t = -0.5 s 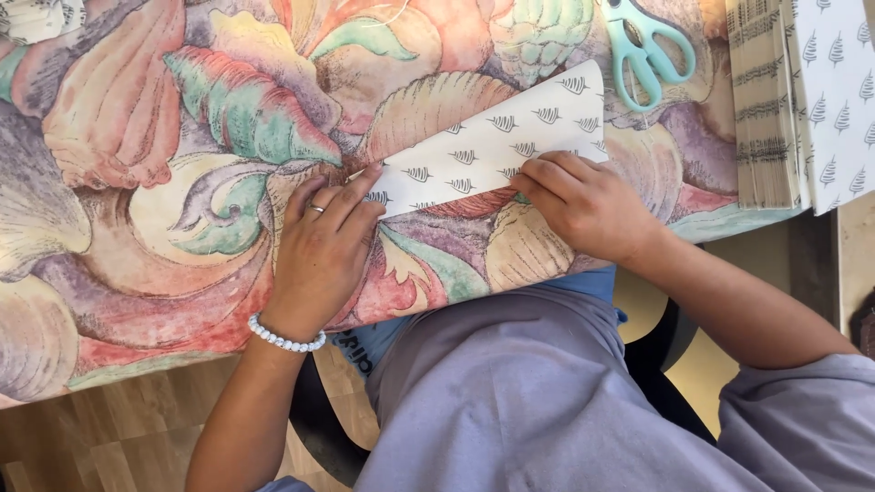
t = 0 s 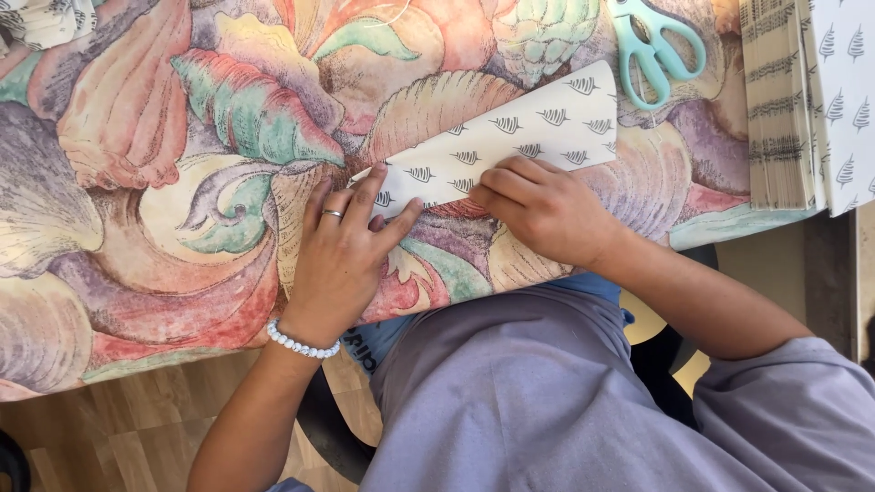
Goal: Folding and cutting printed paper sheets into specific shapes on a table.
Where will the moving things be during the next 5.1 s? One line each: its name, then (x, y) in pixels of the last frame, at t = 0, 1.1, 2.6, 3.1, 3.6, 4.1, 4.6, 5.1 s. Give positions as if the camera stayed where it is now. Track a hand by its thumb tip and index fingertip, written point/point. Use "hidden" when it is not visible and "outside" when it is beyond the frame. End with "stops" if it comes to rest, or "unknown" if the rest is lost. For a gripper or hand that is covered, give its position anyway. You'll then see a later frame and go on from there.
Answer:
folded white leaf-print paper: (495, 141) (481, 147) (500, 141) (494, 142) (497, 143) (501, 131) (498, 144) (477, 129)
left hand: (378, 218)/(412, 204) (385, 228)/(416, 208) (414, 210)/(457, 169) (408, 223)/(465, 174) (430, 213)/(455, 181) (419, 209)/(446, 179) (423, 169)/(414, 162) (417, 168)/(411, 110)
right hand: (481, 192)/(482, 195) (497, 134)/(498, 124) (543, 182)/(541, 183) (564, 166)/(539, 175) (564, 175)/(552, 172) (452, 171)/(445, 127) (564, 88)/(573, 87) (515, 103)/(528, 46)

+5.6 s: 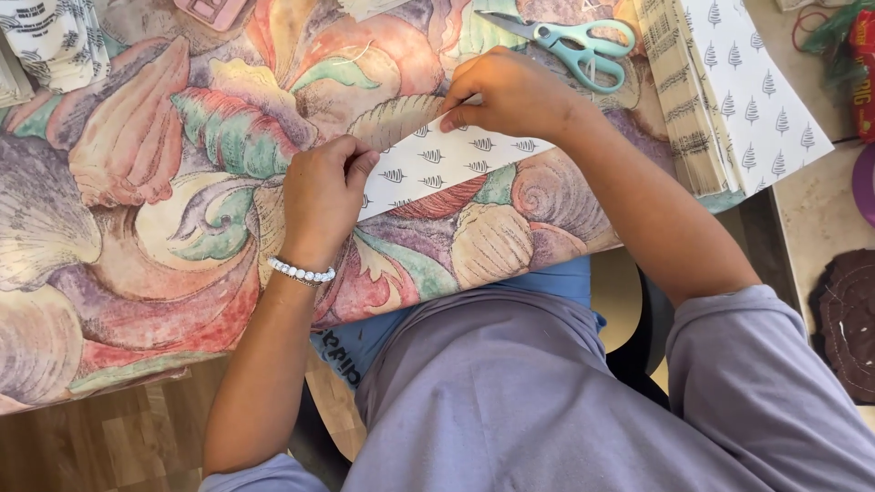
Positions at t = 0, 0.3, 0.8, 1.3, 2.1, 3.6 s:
folded white leaf-print paper: (437, 157) (428, 177) (414, 162) (410, 163) (411, 194) outside
left hand: (375, 152)/(371, 164) (337, 175)/(333, 188) (374, 237)/(396, 218) (371, 240)/(396, 214) (356, 212)/(343, 226) (360, 8)/outside
right hand: (442, 124)/(448, 124) (532, 85)/(540, 89) (476, 186)/(467, 190) (467, 193)/(463, 192) (404, 191)/(426, 180) outside

